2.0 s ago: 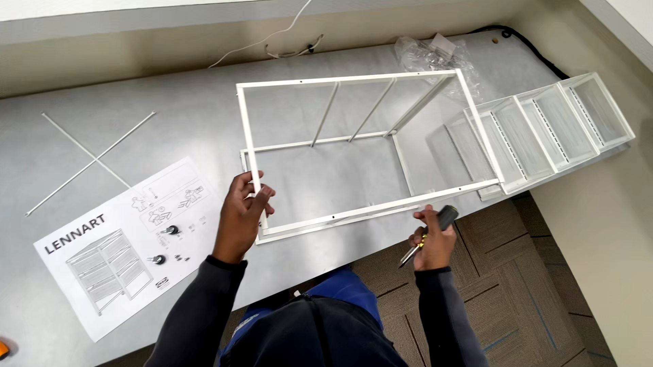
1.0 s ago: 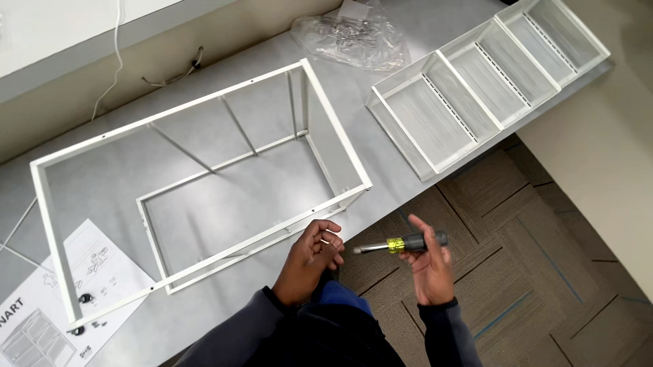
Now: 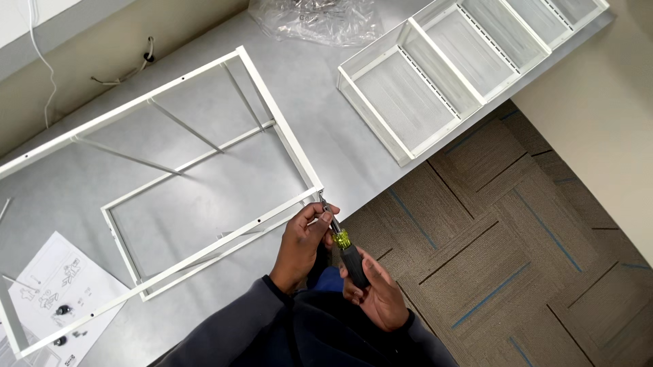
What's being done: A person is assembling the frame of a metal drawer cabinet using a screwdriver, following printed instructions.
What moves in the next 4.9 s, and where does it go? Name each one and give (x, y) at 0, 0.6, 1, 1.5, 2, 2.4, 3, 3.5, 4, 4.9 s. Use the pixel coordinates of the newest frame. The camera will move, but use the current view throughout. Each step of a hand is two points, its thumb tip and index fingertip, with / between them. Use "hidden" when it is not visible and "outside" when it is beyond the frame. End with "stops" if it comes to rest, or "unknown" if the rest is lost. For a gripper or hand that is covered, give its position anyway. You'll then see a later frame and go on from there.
white metal cabinet frame: (163, 194) (163, 194) (163, 194) (164, 193) (165, 189) (152, 194) (137, 208) stops
black and yellow screwdriver: (345, 245) (345, 242) (346, 242) (350, 232) (351, 215) (343, 227) (330, 256) (332, 267) (331, 265) (325, 268)
left hand: (328, 215)/(333, 220) (332, 212)/(340, 213) (332, 213)/(339, 214) (306, 197)/(318, 199) (288, 174)/(297, 196) (281, 188)/(279, 214) (274, 211)/(269, 235) (272, 217)/(271, 240) stops
right hand: (365, 261)/(341, 246) (364, 261)/(344, 253) (366, 260)/(345, 253) (370, 247)/(340, 241) (372, 223)/(342, 231) (356, 238)/(339, 239) (328, 278)/(329, 270) (333, 286)/(333, 277) (340, 271)/(330, 272) (325, 275)/(323, 281)

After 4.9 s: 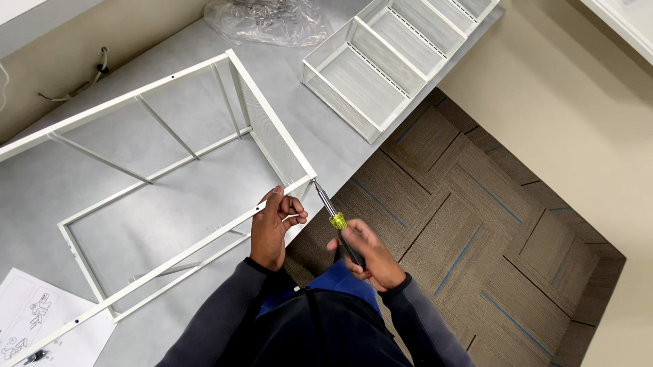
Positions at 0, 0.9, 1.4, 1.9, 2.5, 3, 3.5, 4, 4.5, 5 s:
white metal cabinet frame: (145, 199) (141, 195) (148, 189) (158, 182) (159, 176) (152, 178) (143, 179) (149, 180) stops
black and yellow screwdriver: (340, 222) (339, 213) (338, 195) (345, 173) (339, 158) (332, 157) (322, 158) (352, 191) (347, 194) (341, 192)
left hand: (278, 188)/(285, 210) (299, 184)/(314, 189) (311, 157)/(320, 153) (311, 137)/(318, 136) (297, 126)/(308, 124) (289, 121)/(302, 120) (277, 119)/(293, 125) (287, 147)/(293, 154) (291, 154)/(299, 160) (293, 153)/(299, 159)
right hand: (343, 225)/(339, 236) (345, 221)/(342, 220) (350, 205)/(337, 209) (362, 179)/(348, 182) (351, 166)/(346, 170) (341, 168)/(337, 171) (332, 168)/(327, 166) (364, 202)/(357, 195) (357, 208)/(350, 200) (352, 200)/(333, 199)

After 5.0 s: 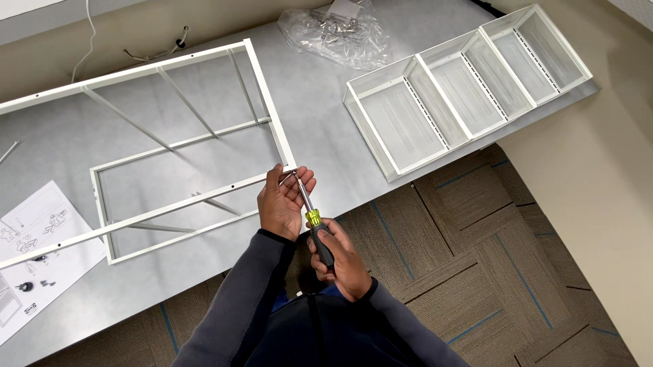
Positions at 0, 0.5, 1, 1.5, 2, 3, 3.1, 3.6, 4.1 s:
black and yellow screwdriver: (314, 219) (314, 219) (309, 218) (313, 218) (318, 218) (314, 218) (314, 218) (322, 230) (330, 239)
left hand: (282, 166)/(288, 173) (283, 164)/(292, 172) (286, 165)/(295, 171) (286, 166)/(296, 171) (286, 166)/(295, 169) (283, 166)/(294, 171) (283, 166)/(294, 171) (278, 165)/(295, 172) (282, 194)/(288, 186)
right hand: (319, 231)/(306, 223) (324, 227)/(304, 223) (312, 233)/(307, 235) (317, 228)/(310, 237) (322, 223)/(312, 230) (322, 226)/(311, 234) (318, 227)/(315, 231) (331, 243)/(319, 244) (334, 252)/(325, 255)

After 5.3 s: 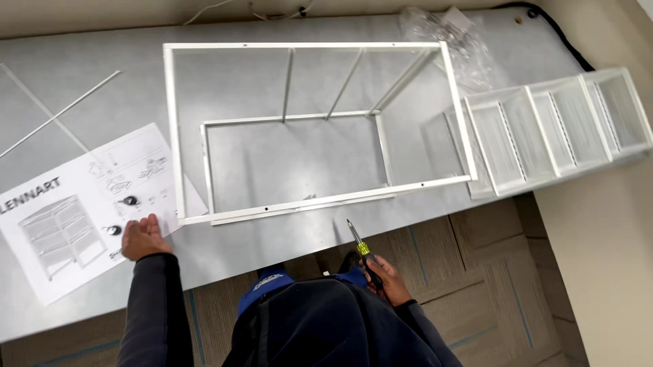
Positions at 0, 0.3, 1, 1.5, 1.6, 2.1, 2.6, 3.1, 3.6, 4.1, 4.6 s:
white metal cabinet frame: (311, 133) (311, 133) (316, 129) (352, 141) (355, 138) (335, 139) (329, 131) (328, 128) (324, 126) stops
black and yellow screwdriver: (363, 250) (372, 258) (410, 253) (427, 250) (429, 250) (450, 240) (520, 202) (518, 182) (515, 180) (527, 171) hidden
left hand: (134, 224)/(131, 224) (172, 228)/(178, 227) (342, 195)/(349, 199) (363, 150)/(364, 170) (366, 139)/(369, 162) (350, 135)/(358, 142) (351, 121)/(363, 136) (354, 117)/(365, 132) (353, 115)/(363, 129) (532, 169)/(557, 144) (528, 171)/(530, 167)
right hand: (368, 262)/(360, 262) (375, 270)/(367, 268) (410, 263)/(406, 261) (429, 261)/(424, 260) (431, 262)/(426, 262) (460, 257)/(449, 243) (538, 204)/(541, 193) (522, 183)/(535, 169) (514, 181)/(530, 166) (512, 176)/(515, 160) (464, 180)/(458, 157)

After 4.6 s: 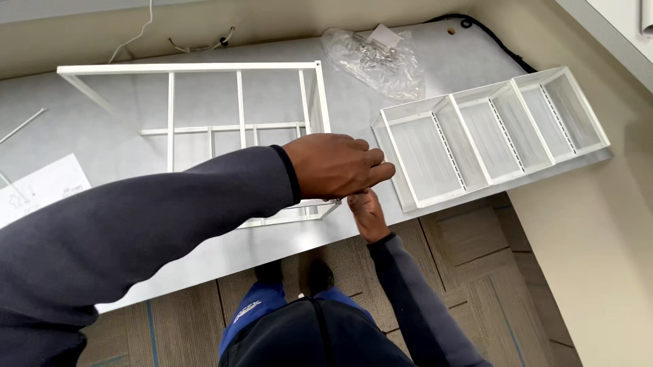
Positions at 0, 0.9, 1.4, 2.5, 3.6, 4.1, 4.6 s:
left hand: (367, 178)/(373, 173) (341, 168)/(355, 152) (340, 180)/(346, 169) (338, 199)/(323, 185) (341, 200)/(328, 190) stops
right hand: (347, 191)/(343, 168) (326, 188)/(327, 173) (331, 190)/(337, 177) (353, 166)/(358, 140) (379, 145)/(353, 137) (357, 146)/(352, 136) (366, 147)/(350, 136)

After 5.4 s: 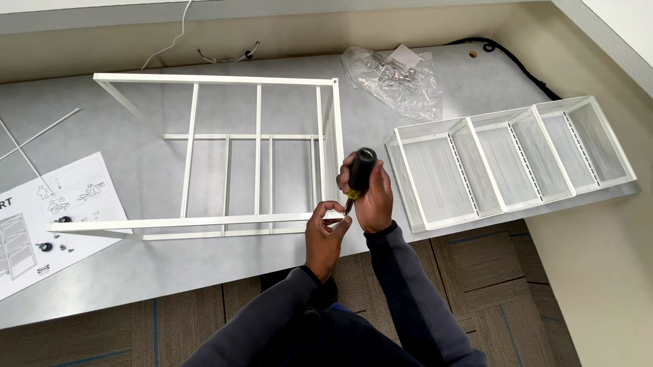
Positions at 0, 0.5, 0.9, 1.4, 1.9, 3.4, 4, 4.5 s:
right hand: (372, 167)/(356, 158) (362, 170)/(359, 156) (372, 168)/(354, 165) (380, 162)/(361, 156) (396, 155)/(356, 163) (387, 169)/(362, 162) (385, 166)/(362, 159) (399, 161)/(359, 168)

